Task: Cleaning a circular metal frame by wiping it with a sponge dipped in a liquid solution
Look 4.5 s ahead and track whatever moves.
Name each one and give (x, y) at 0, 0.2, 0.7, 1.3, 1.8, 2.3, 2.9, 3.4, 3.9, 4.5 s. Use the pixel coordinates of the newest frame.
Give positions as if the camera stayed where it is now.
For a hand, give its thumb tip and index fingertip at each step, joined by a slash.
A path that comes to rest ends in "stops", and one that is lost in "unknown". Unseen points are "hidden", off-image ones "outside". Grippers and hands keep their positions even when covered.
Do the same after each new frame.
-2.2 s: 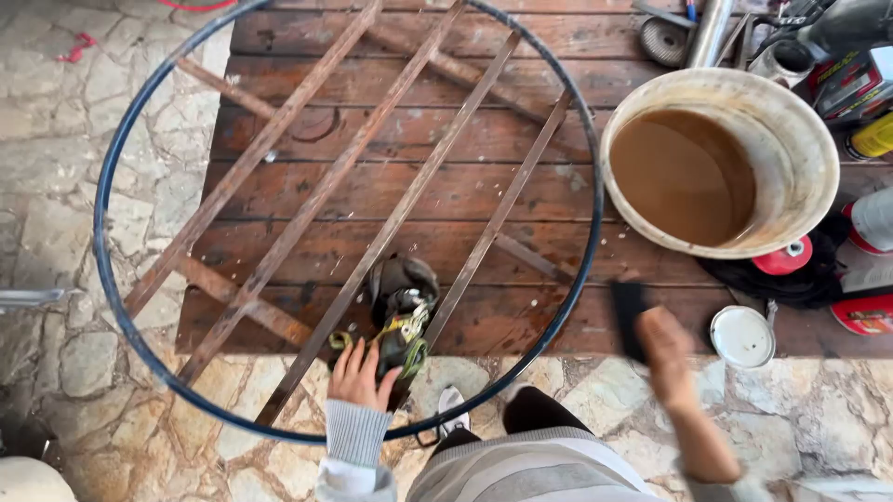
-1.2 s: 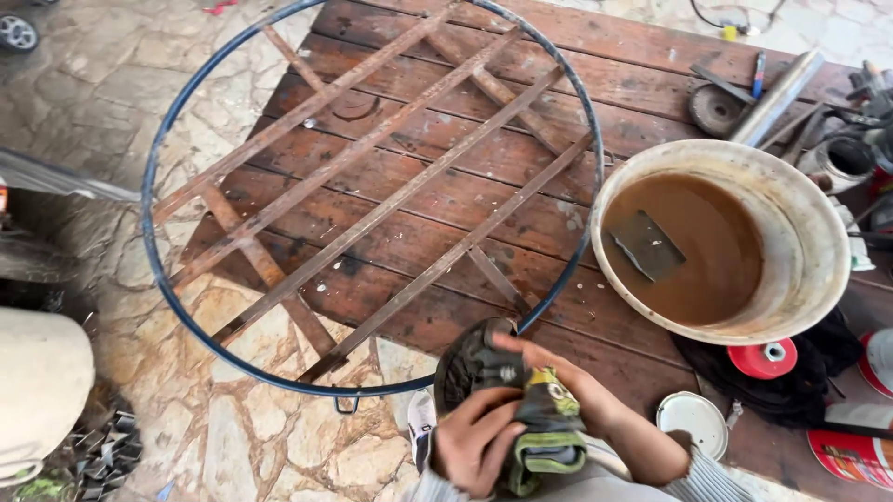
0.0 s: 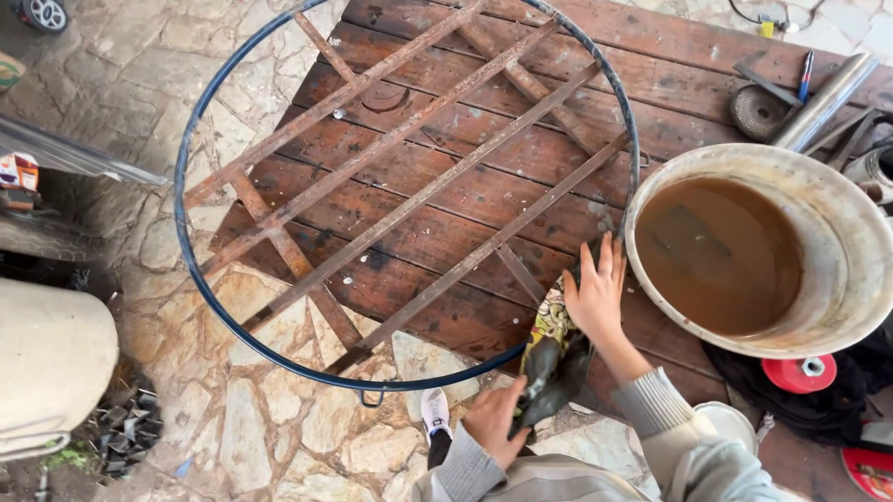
dark patterned rag with green trim: (554, 356) (545, 360) (530, 373) (397, 424) (412, 437) (527, 403) (394, 430) (279, 399) (362, 427) (426, 429)
left hand: (527, 428)/(525, 379) (523, 443)/(526, 402) (482, 449)/(495, 408) (364, 477)/(381, 438) (396, 501)/(404, 459) (501, 473)/(497, 441) (399, 497)/(395, 473) (274, 471)/(278, 458) outside/(338, 480) outside/(414, 471)
right hand: (565, 271)/(583, 243) (553, 312)/(566, 281) (560, 299)/(576, 278) (392, 410)/(383, 384) (377, 410)/(344, 397) (562, 356)/(496, 358) (363, 403)/(327, 396) (255, 349)/(210, 336) (340, 395)/(302, 386) (422, 428)/(398, 425)

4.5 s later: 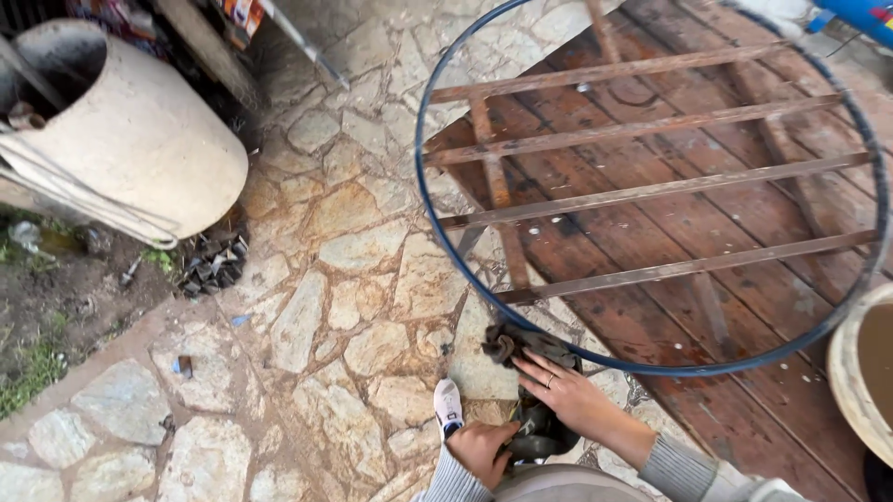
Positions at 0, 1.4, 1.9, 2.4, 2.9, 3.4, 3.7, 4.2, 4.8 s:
dark flat sanding sponge: hidden hidden (858, 362) (871, 369) (874, 399) (866, 397) (867, 388) (869, 372) outside
dark patterned rag with green trim: (537, 397) (783, 456) stops
left hand: (509, 455)/(519, 426) (640, 452)/(637, 418) (586, 475)/(574, 442) (594, 468)/(581, 432) (581, 467)/(579, 421) (582, 464)/(578, 419) (591, 471)/(580, 422) (588, 470)/(579, 422) (595, 460)/(586, 423)
right hand: (542, 394)/(518, 379) (853, 363)/(892, 350) (843, 378)/(856, 368) (864, 364)/(886, 378) outside/(884, 388) (848, 426)/(862, 404) (836, 411)/(881, 419) outside/(890, 381) outside

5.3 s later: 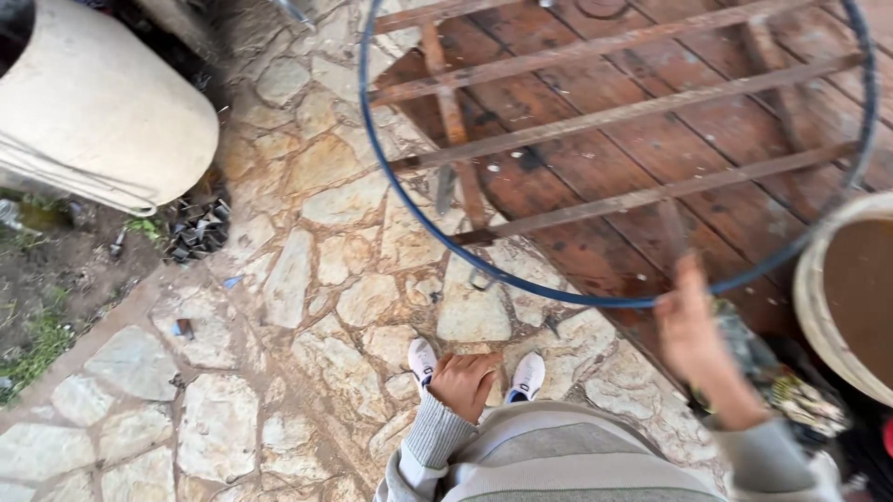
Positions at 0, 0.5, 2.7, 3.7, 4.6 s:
dark flat sanding sponge: (618, 244) (412, 215) (432, 222) (384, 171) (405, 214)
left hand: (492, 374)/(496, 358) (381, 343)/(388, 334) (393, 319)/(373, 285) (412, 342)/(403, 315) (399, 358)/(389, 332)
right hand: (664, 304)/(684, 263) (387, 248)/(397, 203) (414, 277)/(413, 220) (359, 228)/(365, 166) (385, 272)/(389, 206)

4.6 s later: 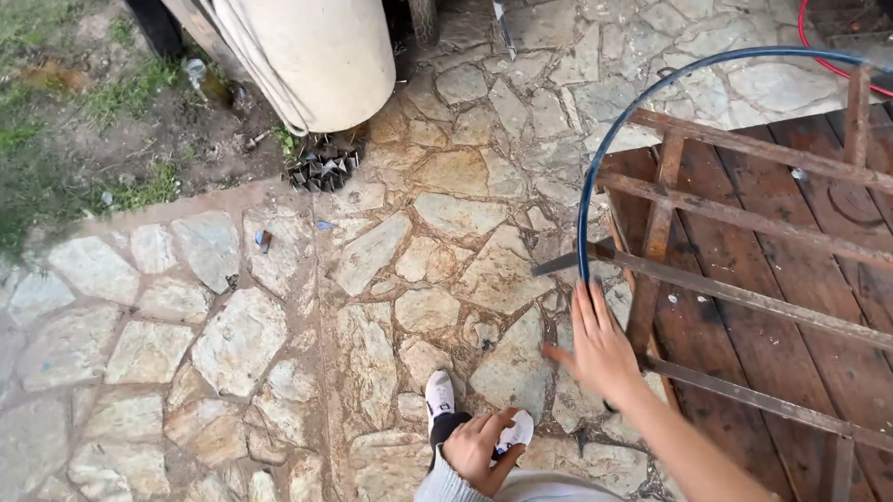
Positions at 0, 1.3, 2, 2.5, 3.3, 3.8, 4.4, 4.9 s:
dark flat sanding sponge: (589, 307) (582, 285) (596, 327) (585, 167) (604, 127) (607, 118) (605, 127) (600, 135)
left hand: (521, 443)/(518, 409) (427, 314)/(428, 290) (451, 306)/(453, 284) (470, 318)/(472, 297) (468, 277)/(468, 257) (463, 246)/(462, 223) (454, 134)/(463, 119) (461, 132)/(474, 129)
right hand: (540, 347)/(573, 287) (534, 324)/(570, 271) (553, 375)/(578, 312) (539, 189)/(578, 162) (557, 135)/(602, 121) (556, 129)/(607, 119) (554, 132)/(610, 119) (548, 147)/(603, 130)

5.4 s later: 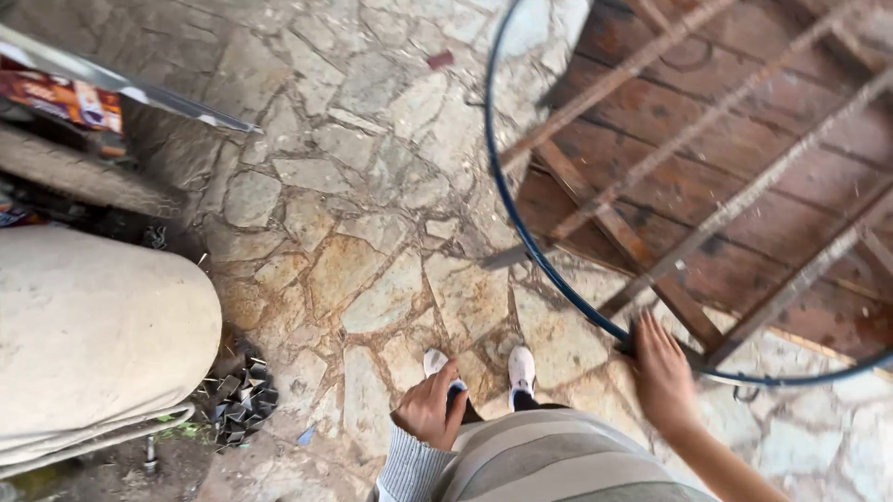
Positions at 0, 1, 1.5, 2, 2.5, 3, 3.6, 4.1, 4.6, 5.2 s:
dark flat sanding sponge: (638, 339) (652, 349) (681, 362) (655, 359) (732, 378) (756, 388) (725, 357) (743, 368) (800, 365) (669, 361)
left hand: (465, 385)/(455, 357) (560, 391)/(558, 362) (538, 386)/(540, 360) (521, 386)/(524, 357) (508, 389)/(510, 362) (523, 387)/(527, 361) (541, 374)/(545, 345) (564, 374)/(568, 347) (547, 370)/(554, 343) (551, 373)/(553, 342)
right hand: (622, 360)/(644, 321) (582, 360)/(644, 314) (656, 382)/(697, 338) (602, 356)/(670, 326) (689, 359)/(753, 348) (703, 360)/(726, 336) (714, 382)/(751, 350) (653, 371)/(722, 342) (731, 390)/(793, 367) (638, 404)/(658, 358)

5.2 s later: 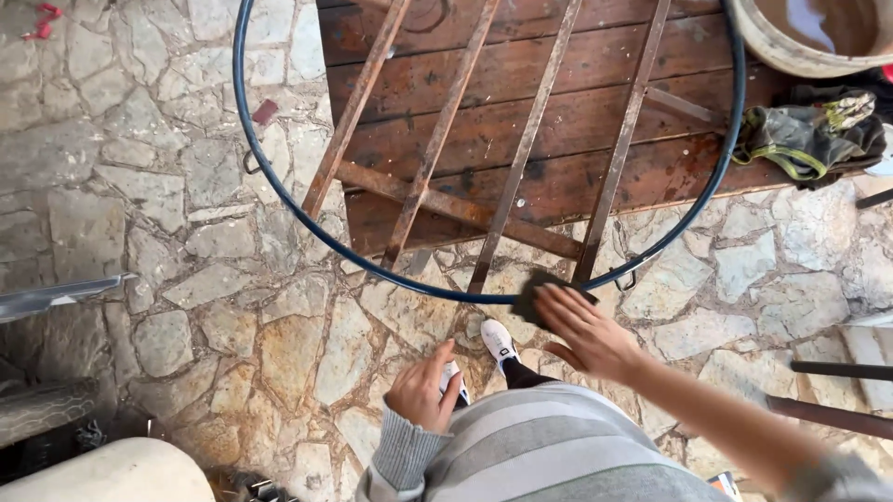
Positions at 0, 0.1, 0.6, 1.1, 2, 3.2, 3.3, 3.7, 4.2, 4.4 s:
dark flat sanding sponge: (548, 300) (511, 296) (460, 292) (411, 292) (339, 269) (263, 205) (258, 200) (322, 244) (306, 228) (330, 246)
left hand: (461, 370)/(449, 342) (463, 369)/(452, 342) (413, 408)/(404, 381) (414, 436)/(393, 418) (388, 429)/(357, 418) (256, 407)/(229, 387) (253, 405)/(222, 392) (262, 410)/(256, 381) (241, 420)/(240, 393) (232, 428)/(236, 404)
right hand: (544, 352)/(538, 303) (510, 342)/(497, 298) (465, 346)/(431, 311) (438, 370)/(406, 304) (344, 340)/(325, 266) (266, 270)/(268, 202) (258, 259)/(266, 197) (316, 254)/(335, 234) (287, 206)/(323, 216) (309, 224)/(344, 234)

